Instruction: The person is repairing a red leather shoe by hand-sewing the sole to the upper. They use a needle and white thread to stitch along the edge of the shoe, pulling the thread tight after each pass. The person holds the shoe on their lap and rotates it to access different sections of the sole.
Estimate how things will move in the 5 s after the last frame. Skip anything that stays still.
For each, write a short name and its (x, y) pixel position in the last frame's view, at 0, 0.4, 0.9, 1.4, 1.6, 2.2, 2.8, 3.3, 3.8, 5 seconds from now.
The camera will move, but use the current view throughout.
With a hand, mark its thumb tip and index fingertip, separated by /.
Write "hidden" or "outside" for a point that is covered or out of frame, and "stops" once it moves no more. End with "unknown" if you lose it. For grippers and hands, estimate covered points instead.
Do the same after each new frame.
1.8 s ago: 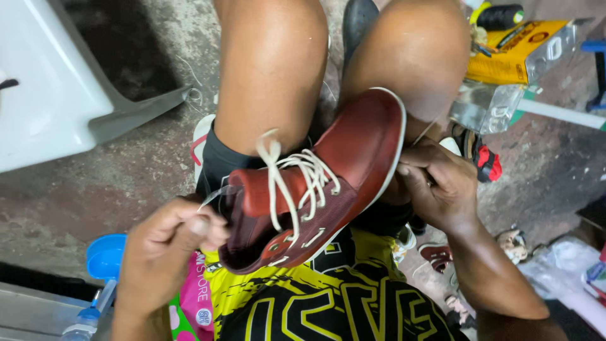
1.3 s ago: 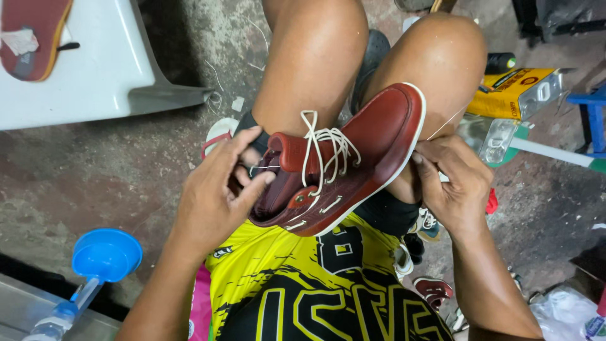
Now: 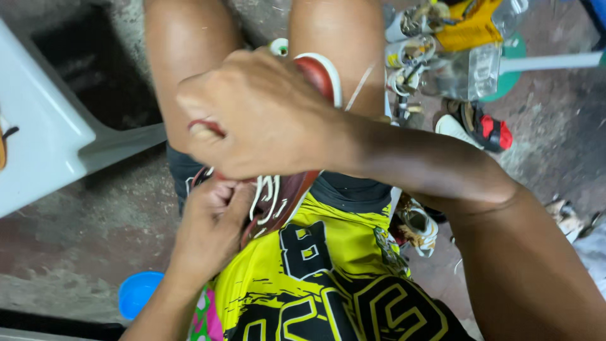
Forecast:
red leather shoe: (279, 166) (269, 148) (272, 152) (273, 156) (269, 149) (262, 167) (256, 179) (322, 126) (333, 120) (321, 108)
wooden-handled sewing awl: (204, 131) (366, 105) (353, 125) (357, 125) (345, 120) (335, 119) hidden hidden (367, 115) (519, 107)
white sewing thread: (360, 87) (331, 100) (347, 87) (349, 93) (348, 88) (365, 82) (350, 111) (372, 86) (371, 104) (331, 132)
left hand: (250, 187)/(253, 197) (254, 150)/(255, 130) (266, 158)/(266, 139) (266, 161)/(266, 144) (268, 161)/(268, 145) (246, 191)/(247, 179) (188, 228)/(189, 217) (374, 115)/(372, 97) (349, 120)/(357, 99) (376, 156)/(385, 48)
right hand: (197, 133)/(223, 128) (338, 127)/(341, 96) (363, 129)/(343, 122) (374, 130)/(349, 122) (361, 128)/(344, 118) (336, 141)/(357, 116) (370, 116)/(419, 105) (364, 134)/(408, 123) (358, 125)/(368, 108) (504, 108)/(517, 109)

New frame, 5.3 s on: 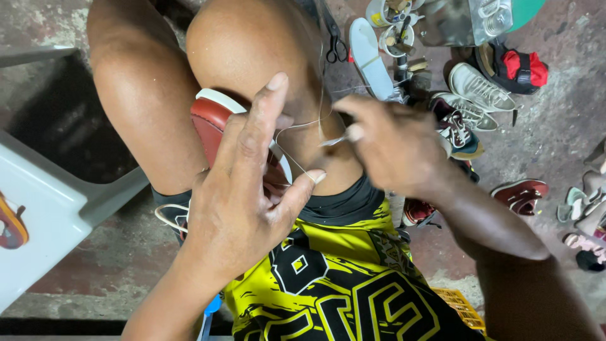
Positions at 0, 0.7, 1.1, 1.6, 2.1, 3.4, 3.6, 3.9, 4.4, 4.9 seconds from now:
red leather shoe: (232, 166) (244, 173) (239, 172) (226, 175) (234, 173) (228, 176) (222, 189) (222, 192) (222, 185) (221, 183)
wooden-handled sewing awl: (339, 139) (311, 114) (303, 113) (291, 110) (294, 116) (297, 123) (294, 125) (292, 123) (289, 117) (299, 129)
white sewing thread: (294, 128) (292, 119) (276, 114) (279, 105) (292, 99) (276, 121) (276, 123) (274, 120) (270, 114) (267, 124)
left hand: (316, 177)/(273, 76) (218, 249)/(196, 236) (179, 266)/(196, 257) (205, 275)/(207, 300) (182, 279)/(181, 278) (192, 248)/(202, 236) (169, 252)/(171, 236) (166, 243)/(162, 226) (196, 234)/(170, 222) (207, 223)/(209, 208)
right hand: (363, 126)/(358, 99) (284, 154)/(288, 89) (268, 149)/(265, 88) (262, 153)/(253, 92) (267, 154)/(260, 94) (267, 161)/(260, 104) (266, 161)/(259, 107) (269, 156)/(260, 106) (267, 148)/(259, 104) (281, 167)/(261, 90)

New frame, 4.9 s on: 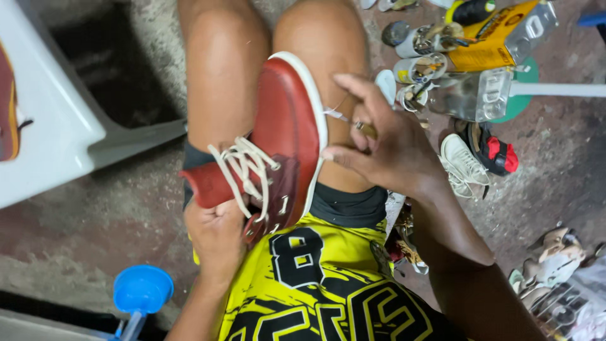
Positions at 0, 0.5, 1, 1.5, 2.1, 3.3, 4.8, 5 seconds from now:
red leather shoe: (270, 152) (270, 152) (268, 160) (284, 145) (306, 154) (280, 167) (298, 147) (297, 136)
wooden-handled sewing awl: (362, 127) (344, 127) (362, 120) (385, 112) hidden (315, 173) (334, 142) (333, 128)
white sewing thread: (334, 113) (325, 127) (353, 101) (336, 116) (364, 119) (355, 133) (235, 75) (231, 68)
left hand: (239, 186)/(247, 172) (232, 200)/(233, 189) (246, 211)/(241, 197) (144, 178)/(140, 178) (336, 151)/(296, 45) (304, 213)/(283, 90) (313, 174)/(311, 56) (316, 159)/(308, 44)
right hand: (330, 156)/(343, 81) (336, 142)/(341, 115) (296, 131)/(309, 128) (388, 73)/(378, 91) (402, 141)/(390, 123) (350, 200)/(320, 172) (367, 158)/(342, 133) (364, 141)/(342, 120)

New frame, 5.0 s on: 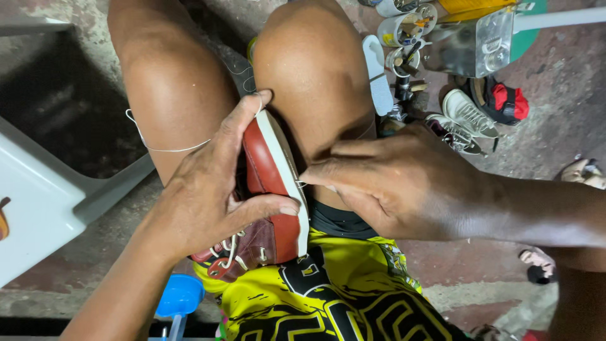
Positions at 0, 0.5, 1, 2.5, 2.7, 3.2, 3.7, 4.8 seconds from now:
red leather shoe: (267, 199) (262, 189) (261, 199) (313, 164) (301, 185) (284, 208) (311, 186) (283, 192)
wooden-handled sewing awl: (303, 183) (294, 174) hidden (392, 140) (391, 153) hidden hidden (427, 167)
white sewing thread: (175, 150) (164, 152) (154, 167) (240, 269) (241, 276) (266, 252) (290, 229) hidden
left hand: (292, 215)/(256, 95) (292, 201)/(248, 89) (260, 198)/(229, 117) (218, 264)/(184, 261) (249, 251)/(213, 240) (246, 252)/(208, 261) (276, 249)/(270, 241) (320, 173)/(320, 167)
right hand: (339, 188)/(310, 173) (330, 188)/(303, 162) (335, 175)/(323, 172) (366, 135)/(356, 136) (358, 145)/(356, 139) (269, 211)/(282, 204) (303, 202)/(313, 195) (417, 196)/(427, 160)

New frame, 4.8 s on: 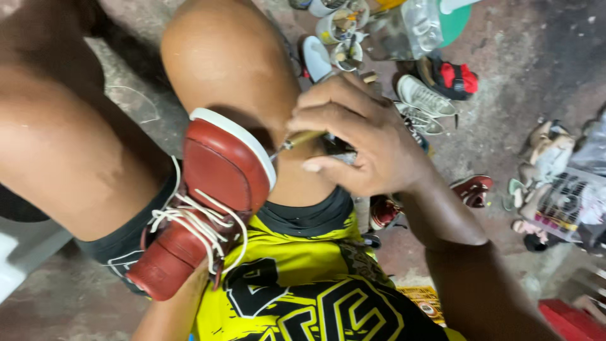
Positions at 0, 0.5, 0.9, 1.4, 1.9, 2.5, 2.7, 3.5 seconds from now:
red leather shoe: (210, 199) (211, 208) (210, 212) (207, 216) (206, 205) (206, 212) (206, 212) (212, 190)
wooden-handled sewing awl: (298, 140) (278, 158) (275, 160) (270, 167) (272, 161) hidden hidden (295, 153)
white sewing thread: hidden (292, 127) (292, 136) (286, 143) hidden hidden hidden (275, 153)
left hand: (239, 172)/(242, 167) (252, 160)/(255, 154) (254, 158)/(256, 152) (257, 157)/(258, 150) (247, 148)/(249, 141) (254, 160)/(257, 151) (256, 159)/(259, 150) (188, 247)/(166, 234)
right hand: (299, 171)/(293, 134) (301, 152)/(280, 151) (302, 153)/(278, 154) (304, 158)/(275, 159) (303, 164)/(279, 152) (278, 179)/(283, 153) (273, 177)/(299, 140) (296, 167)/(334, 129)

